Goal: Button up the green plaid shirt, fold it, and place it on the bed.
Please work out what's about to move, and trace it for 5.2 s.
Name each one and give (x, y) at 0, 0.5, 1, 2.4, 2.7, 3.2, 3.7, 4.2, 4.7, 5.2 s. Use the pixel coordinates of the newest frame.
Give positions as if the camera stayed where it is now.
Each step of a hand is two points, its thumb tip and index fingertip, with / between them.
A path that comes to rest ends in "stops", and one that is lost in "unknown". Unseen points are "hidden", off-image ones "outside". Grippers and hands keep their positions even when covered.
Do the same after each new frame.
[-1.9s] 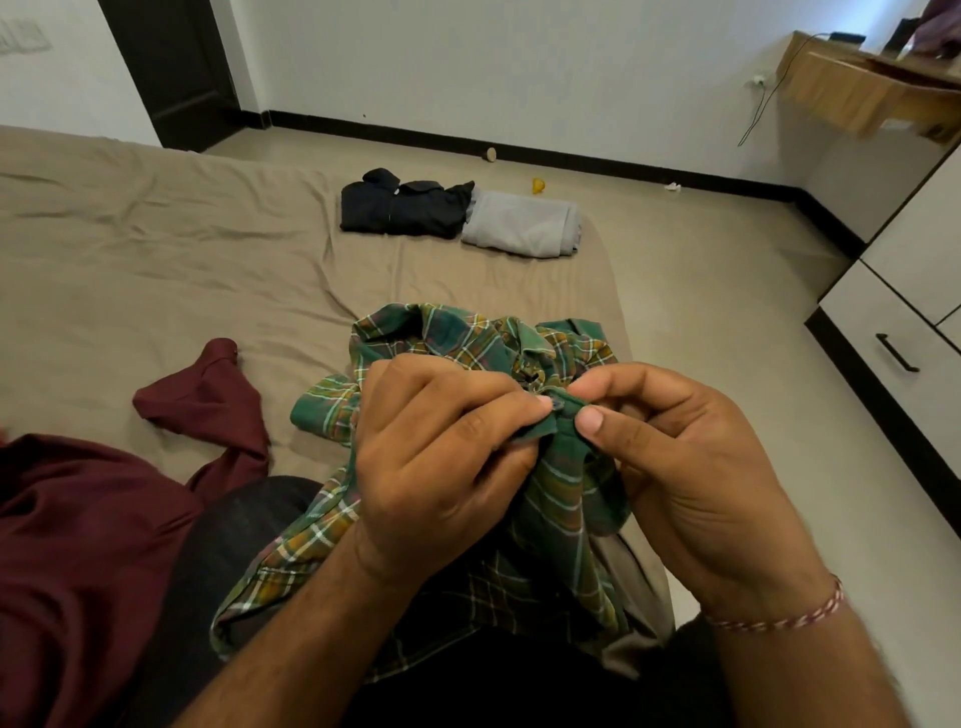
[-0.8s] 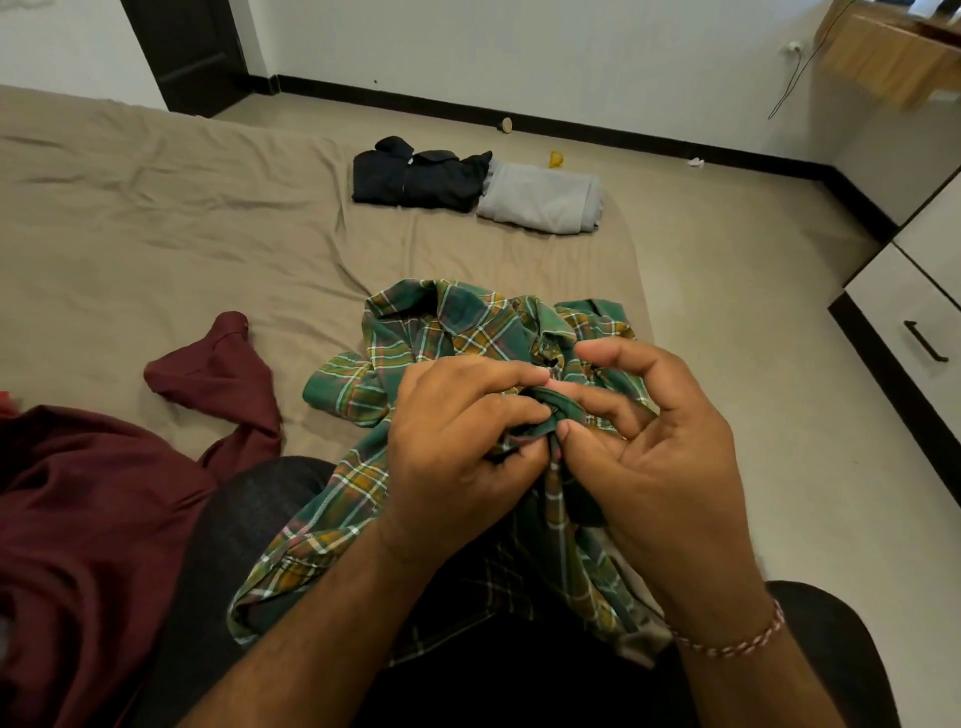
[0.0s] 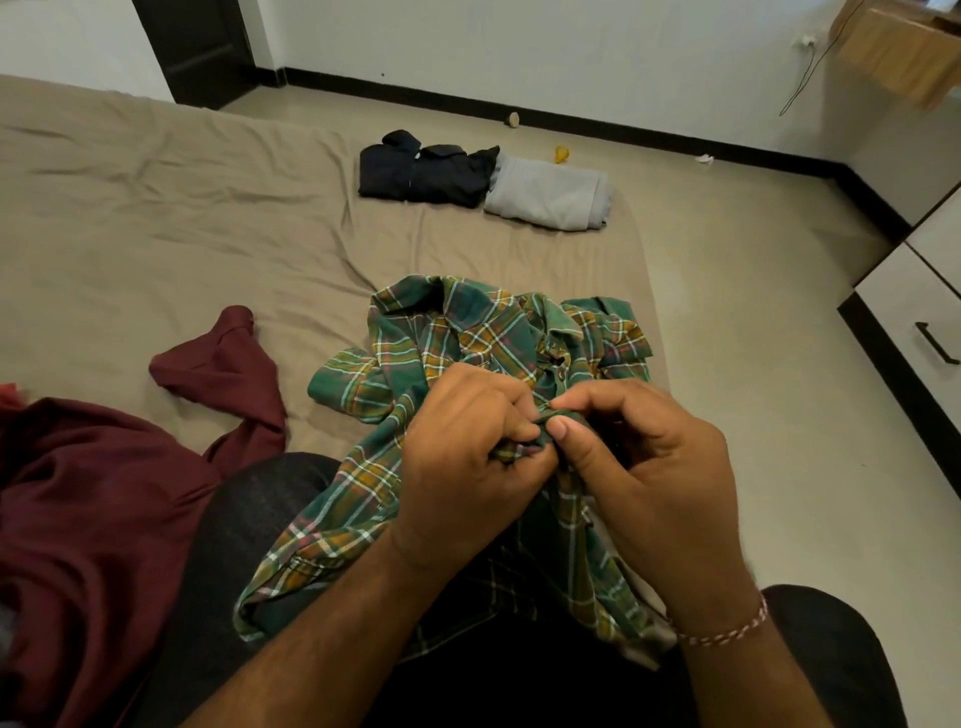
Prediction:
green plaid shirt: (548, 495) (536, 484) (533, 484) (507, 476) (509, 460) (502, 476) (517, 458) (472, 439) (479, 439) (499, 389)
left hand: (533, 413)/(512, 433) (536, 424)/(543, 404) (530, 425)/(533, 410) (488, 397)/(490, 387) (434, 331)/(437, 324) (545, 395)/(538, 380) (503, 338)/(508, 324) (442, 301)/(445, 272) (458, 353)/(446, 301) (447, 269)/(453, 216)
right hand: (555, 426)/(556, 404) (561, 428)/(563, 421) (559, 429)/(551, 422) (614, 411)/(613, 412) (642, 365)/(621, 375) (581, 427)/(579, 413) (569, 438)/(566, 405) (511, 381)/(553, 353) (527, 434)/(547, 445) (531, 295)/(518, 297)

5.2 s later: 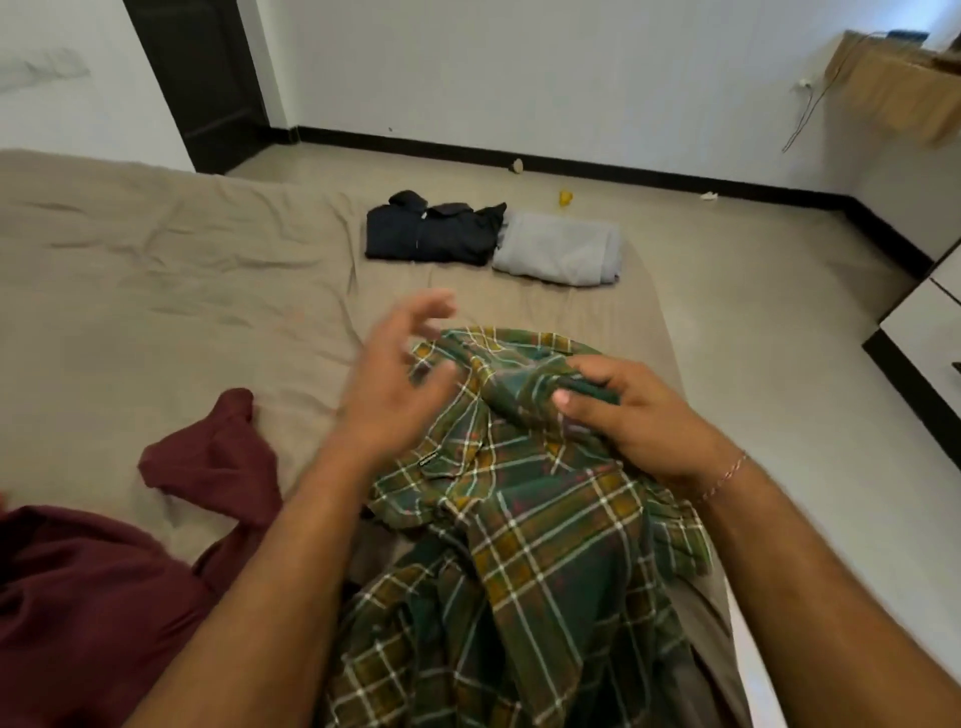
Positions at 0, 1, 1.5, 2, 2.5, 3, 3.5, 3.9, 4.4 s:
green plaid shirt: (518, 503) (532, 522) (524, 525) (560, 152) (491, 85) (675, 165) (623, 375) (558, 304) outside
left hand: (456, 362)/(462, 308) (403, 381)/(399, 380) (400, 388)/(392, 387) outside outside outside (360, 167)/(350, 146) (277, 13)/(248, 6) outside
right hand: (551, 394)/(536, 395) (672, 460)/(687, 439) (652, 458)/(651, 444) (888, 0)/(899, 65) outside outside outside (835, 125)/(835, 119) outside

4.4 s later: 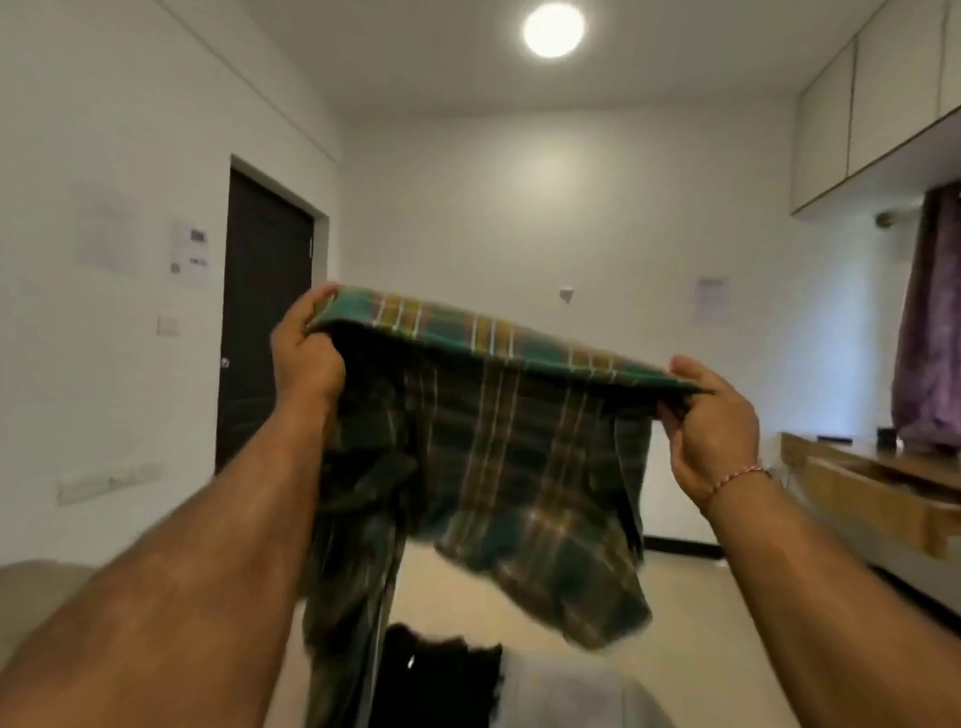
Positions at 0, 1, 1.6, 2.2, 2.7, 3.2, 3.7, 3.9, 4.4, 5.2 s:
green plaid shirt: (480, 435) outside outside outside outside outside outside outside outside outside
left hand: (334, 343)/(349, 303) outside outside outside outside outside outside outside outside outside
right hand: (671, 396)/(661, 370) outside outside outside outside outside outside outside outside outside

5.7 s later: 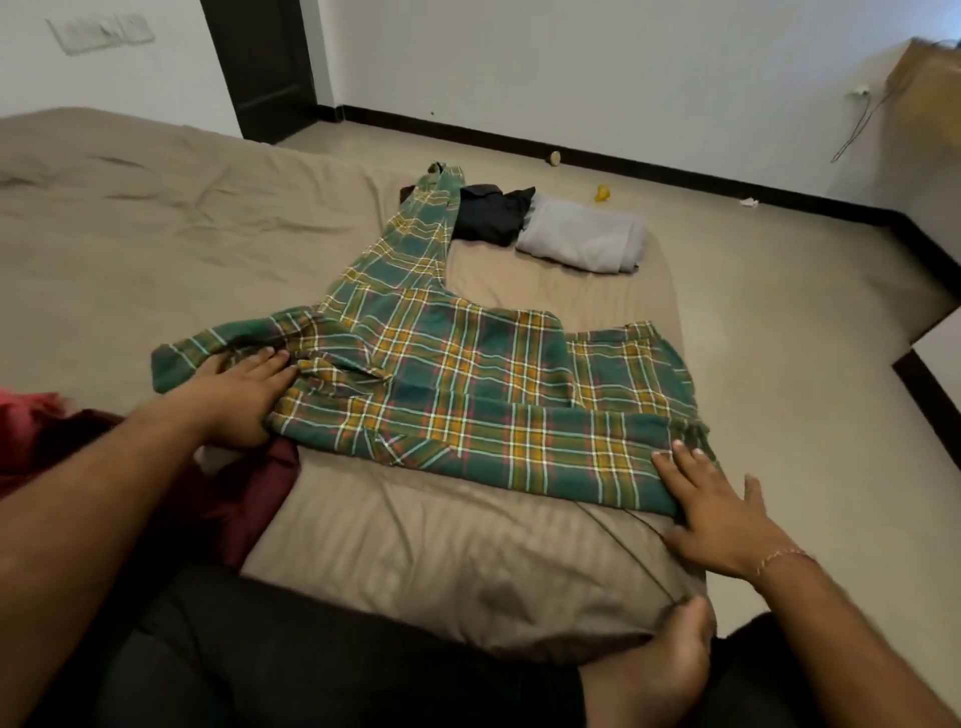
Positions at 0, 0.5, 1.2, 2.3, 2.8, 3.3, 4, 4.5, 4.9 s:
green plaid shirt: (473, 383) (459, 385) (446, 378) (465, 388) (487, 384) (483, 394) (470, 393) stops
left hand: (274, 431)/(291, 358) (173, 386)/(118, 359) (133, 249)/(140, 265) (318, 412)/(329, 350) (271, 352)/(278, 340) (277, 343)/(285, 344) (440, 459)/(449, 401) (368, 391)/(362, 363) (352, 399)/(336, 392)
right hand: (665, 525)/(657, 449) (528, 467)/(539, 425) (528, 476)/(540, 431) (638, 459)/(688, 395) (714, 394)/(697, 397) (726, 414)/(709, 407) (526, 456)/(529, 418) (600, 424)/(615, 397) (597, 450)/(604, 432)

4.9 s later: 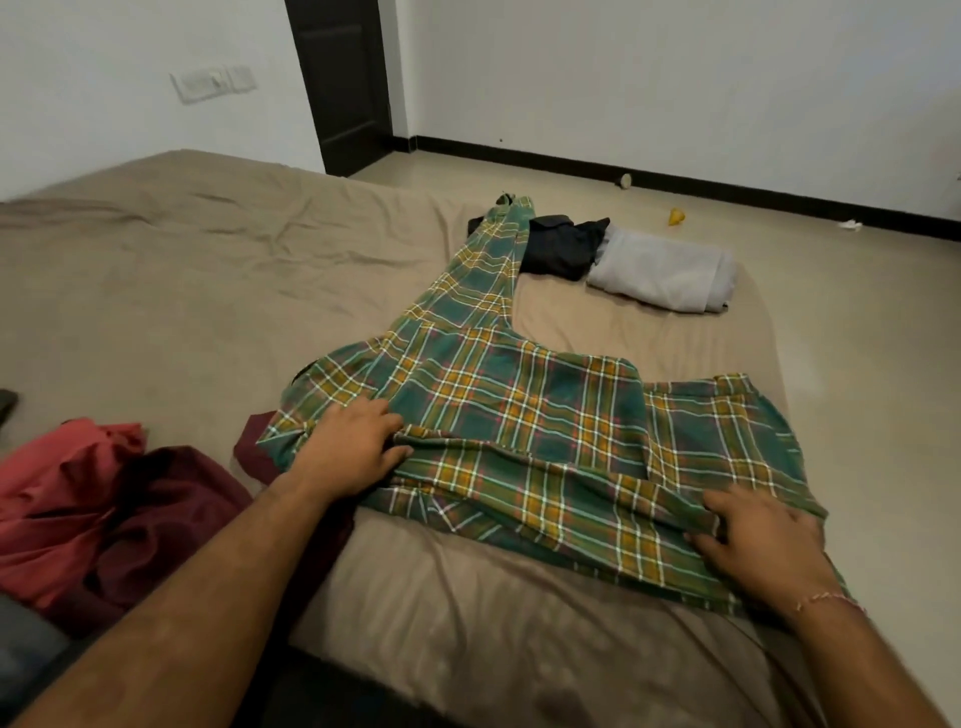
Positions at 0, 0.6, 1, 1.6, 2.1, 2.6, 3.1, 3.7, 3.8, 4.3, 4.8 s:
green plaid shirt: (533, 443) (539, 431) (545, 438) (567, 444) (534, 461) (497, 440) (542, 470) (498, 461) (502, 466) (425, 421) (501, 432)
left hand: (411, 449)/(394, 438) (426, 418)/(413, 408) (502, 365)/(532, 338) (487, 341)/(488, 330) (423, 447)/(412, 428) (592, 463)/(585, 429) (521, 462)/(504, 409) (484, 412)/(461, 371) (488, 425)/(465, 373) (493, 439)/(468, 386) (487, 440)/(484, 436)
right hand: (683, 529)/(691, 507) (687, 482)/(701, 475) (671, 406)/(672, 376) (747, 398)/(743, 393) (791, 534)/(766, 506) (618, 480)/(615, 444) (695, 506)/(722, 462) (493, 393)/(503, 361) (468, 364)/(477, 340) (436, 330)/(438, 314) (677, 319)/(743, 317)

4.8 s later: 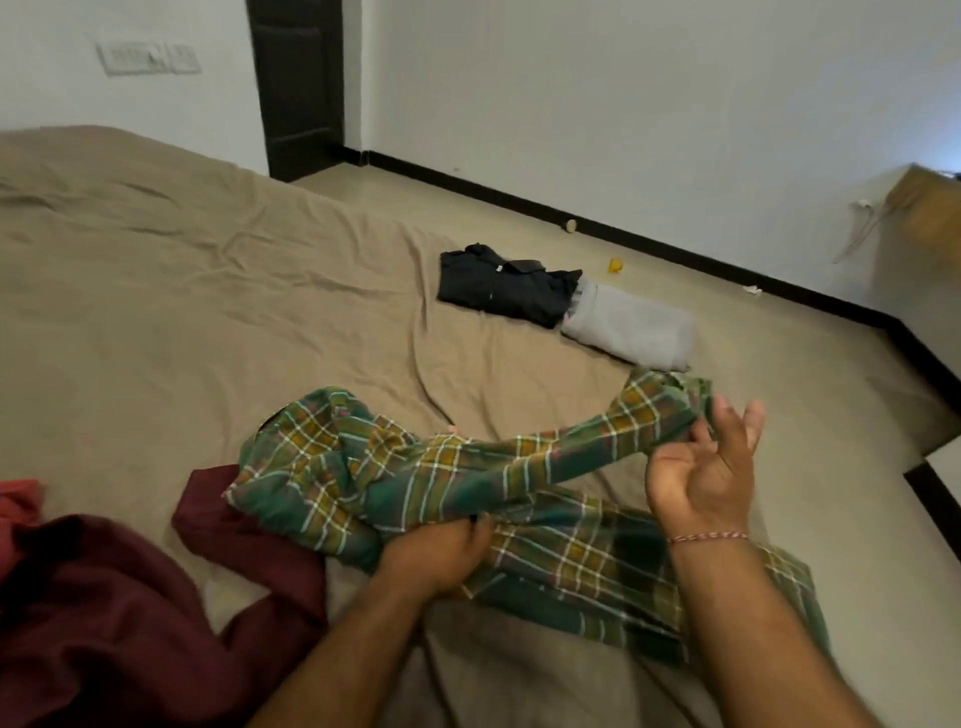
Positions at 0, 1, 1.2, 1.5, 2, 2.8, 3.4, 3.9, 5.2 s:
green plaid shirt: (503, 503) (566, 553) (552, 553) (547, 552) (538, 544) (538, 542) (541, 542) (548, 547) (491, 530)
left hand: (485, 510)/(475, 501) (443, 519)/(442, 519) (468, 535)/(457, 517) (461, 533)/(447, 516) (465, 519)/(461, 510) (748, 682)/(728, 580) (801, 702)/(729, 564) (833, 625)/(742, 527) (692, 601)/(634, 521)
right hand: (700, 402)/(750, 400) (854, 586)/(890, 578) (812, 613)/(817, 578) (821, 573)/(807, 574) (794, 566)/(805, 553) (765, 596)/(768, 597) (832, 546)/(784, 552) (827, 511)/(760, 512) (702, 530)/(674, 551)

